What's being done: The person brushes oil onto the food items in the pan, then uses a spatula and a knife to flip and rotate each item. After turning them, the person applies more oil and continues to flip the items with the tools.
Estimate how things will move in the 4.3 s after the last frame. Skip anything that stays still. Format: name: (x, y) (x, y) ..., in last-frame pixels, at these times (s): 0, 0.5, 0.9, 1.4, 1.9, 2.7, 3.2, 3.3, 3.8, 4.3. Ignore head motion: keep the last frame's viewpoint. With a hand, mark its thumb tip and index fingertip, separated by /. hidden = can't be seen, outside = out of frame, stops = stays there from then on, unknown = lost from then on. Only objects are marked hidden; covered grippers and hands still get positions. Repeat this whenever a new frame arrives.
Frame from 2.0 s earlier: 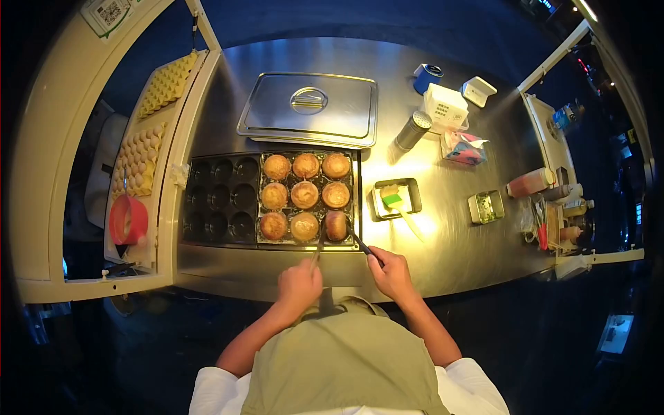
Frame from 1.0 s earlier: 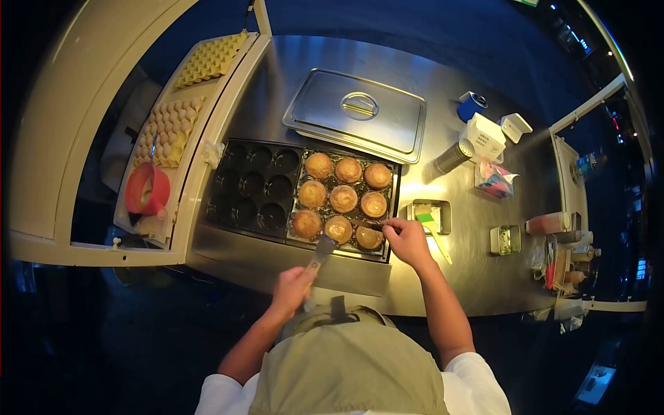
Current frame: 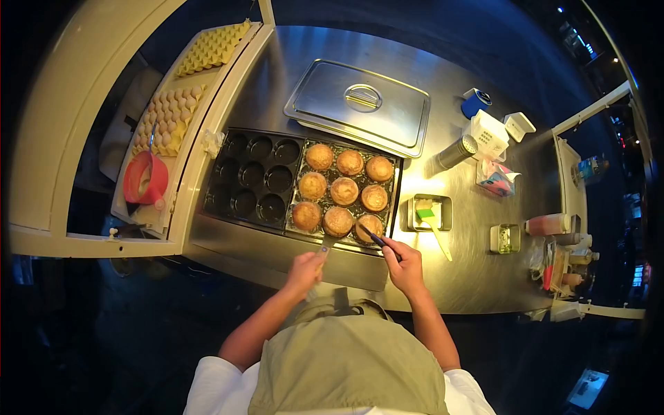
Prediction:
wooden-handled metal spatula: (323, 251) (325, 248) (326, 222) (318, 219) (324, 215) (333, 208) (357, 219) (357, 219) (358, 216) (364, 214)
black-handled knife: (376, 239) (379, 253) (380, 201) (392, 185) (372, 210) (382, 217) (402, 204) (399, 198) (409, 208) (390, 231)
left hand: (324, 255)/(325, 264) (318, 270)/(313, 263) (323, 240)/(322, 246) (319, 219)/(315, 242) (327, 226)/(324, 235) (328, 229)/(322, 228) (352, 231)/(349, 243) (354, 229)/(349, 243) (363, 220)/(354, 237) (360, 231)/(358, 219)
right hand: (385, 248)/(384, 239) (396, 257)/(388, 256) (394, 212)/(395, 206) (408, 178)/(403, 184) (382, 220)/(381, 210) (394, 225)/(390, 222) (413, 211)/(411, 210) (416, 201)/(414, 200) (421, 220)/(419, 214) (398, 239)/(395, 234)

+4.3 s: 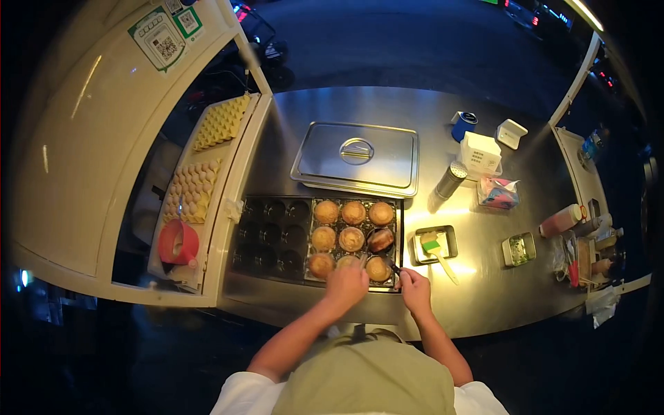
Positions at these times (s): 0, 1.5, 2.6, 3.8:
wooden-handled metal spatula: (365, 256) (300, 300) (274, 318) (324, 284)
black-handled knife: (394, 268) (348, 310) (325, 331) hidden
left hand: (363, 271)/(361, 262) (293, 324)/(292, 317) (266, 335)/(268, 329) (314, 303)/(315, 300)
right hand: (402, 273)/(400, 269) (362, 328)/(362, 324) (336, 352)/(339, 348) (440, 274)/(451, 271)

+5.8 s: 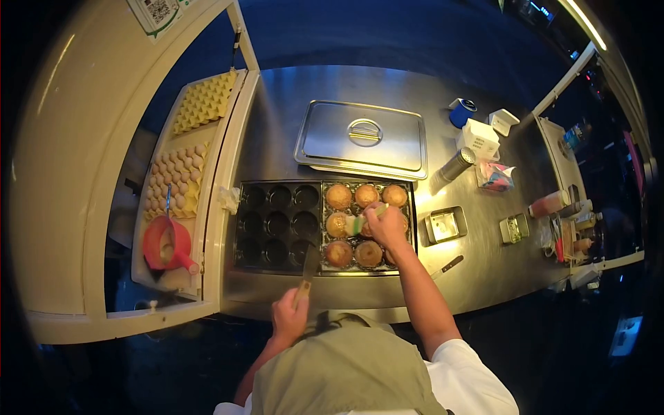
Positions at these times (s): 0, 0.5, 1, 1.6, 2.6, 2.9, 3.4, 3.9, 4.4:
wooden-handled metal spatula: (306, 278) (294, 279) (305, 276) (319, 277) (324, 282) (311, 280) (301, 278) (306, 276) (285, 281)
yellow and green oil brush: (365, 220) (376, 187) (422, 201) (423, 245) (408, 258) (388, 256) (384, 266) (359, 248) (354, 235)
left hand: (304, 297)/(302, 291) (294, 299)/(292, 293) (302, 296)/(302, 291) (314, 298)/(313, 293) (321, 300)/(319, 294) (310, 297)/(309, 293) (299, 297)/(301, 293) (304, 297)/(305, 294) (286, 303)/(289, 299)
right hand: (369, 210)/(369, 212) (384, 177)/(383, 180) (433, 188)/(429, 193) (436, 240)/(429, 243) (411, 248)/(406, 249) (390, 247)/(386, 248) (388, 257)/(386, 259) (366, 244)/(366, 245) (356, 236)/(353, 233)

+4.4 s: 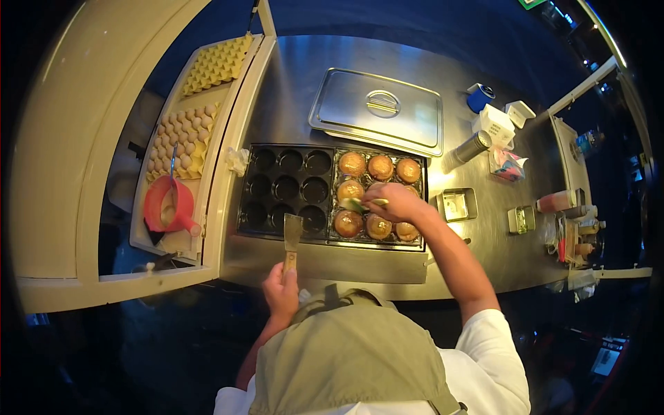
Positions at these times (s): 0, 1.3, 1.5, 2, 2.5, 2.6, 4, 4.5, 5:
wooden-handled metal spatula: (292, 247) (284, 244) (275, 243) (296, 242) (310, 245) (311, 244) (315, 247) (317, 248) (330, 246)
yellow and green oil brush: (367, 203) (350, 143) (373, 144) (417, 153) (435, 176) (436, 182) (445, 208) (439, 233) (421, 252)
left hand: (292, 270)/(294, 267) (282, 265)/(284, 262) (277, 264)/(279, 261) (293, 263)/(295, 260) (307, 267)/(309, 264) (308, 267)/(310, 264) (313, 268)/(315, 266) (313, 267)/(315, 265) (326, 265)/(328, 264)
right hand: (369, 204)/(366, 201) (359, 126)/(358, 136) (382, 123)/(384, 131) (429, 137)/(429, 146) (450, 165)/(444, 171) (449, 167)/(444, 174) (455, 202)/(448, 206) (440, 235)/(438, 232) (429, 246)/(422, 247)

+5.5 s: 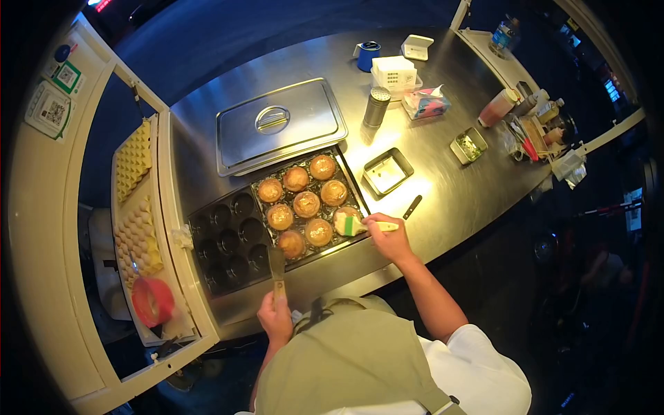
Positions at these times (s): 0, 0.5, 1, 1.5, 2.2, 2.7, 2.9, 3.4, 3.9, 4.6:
wooden-handled metal spatula: (278, 277) (270, 283) (264, 291) (262, 294) (249, 294) (262, 280) (265, 282) (273, 281) (310, 278) (310, 276)
black-handled knife: (408, 213) (408, 213) (408, 213) (408, 213) (408, 213) (408, 213) (408, 213) (408, 213) (408, 213) (395, 221)
yellow and green oil brush: (365, 225) (341, 223) (281, 217) (259, 186) (291, 156) (275, 168) (255, 202) (392, 167) (404, 179) (404, 179)
left hand: (282, 295)/(284, 293) (276, 302)/(277, 298) (270, 309)/(270, 305) (267, 312)/(268, 309) (257, 311)/(259, 309) (266, 299)/(268, 297) (269, 302)/(270, 299) (278, 301)/(281, 299) (313, 297)/(313, 293) (312, 293)/(312, 290)
right hand: (373, 221)/(366, 223) (348, 214)/(343, 217) (296, 205)/(294, 209) (264, 172)/(266, 175) (302, 129)/(308, 135) (287, 164)/(288, 162) (269, 203)/(267, 196) (404, 160)/(398, 162) (423, 209)/(423, 195) (420, 228)/(420, 227)

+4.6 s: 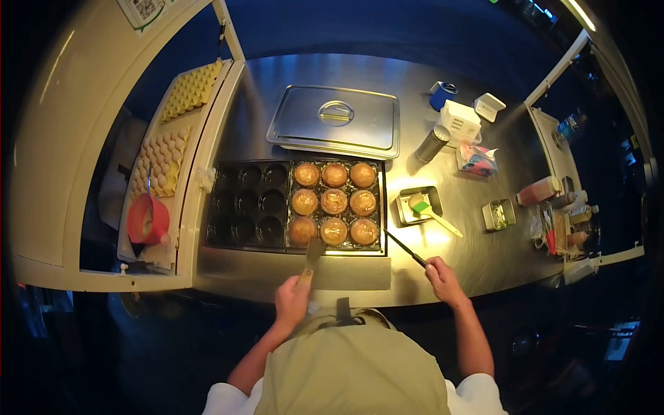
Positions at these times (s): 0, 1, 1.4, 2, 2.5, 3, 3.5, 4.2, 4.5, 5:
wooden-handled metal spatula: (309, 266) (319, 255) (318, 261) (344, 254) (347, 253) (339, 245) (345, 218) (315, 226) (316, 217) (317, 216)
black-handled knife: (409, 251) (371, 226) (351, 253) (391, 234) (395, 242) (396, 218) (393, 200) (372, 205) (358, 198) (363, 203)
left hand: (304, 282)/(305, 280) (319, 259)/(320, 271) (318, 271)/(313, 267) (340, 263)/(336, 275) (341, 263)/(339, 273) (331, 255)/(332, 264) (341, 226)/(340, 237) (309, 236)/(313, 242) (308, 229)/(312, 237) (319, 221)/(316, 239)
right hand: (428, 267)/(428, 267) (388, 230)/(388, 233) (366, 258)/(365, 267) (402, 236)/(403, 237) (416, 249)/(413, 255) (411, 229)/(410, 225) (410, 199)/(405, 205) (383, 211)/(382, 208) (366, 196)/(369, 200) (370, 210)/(371, 207)

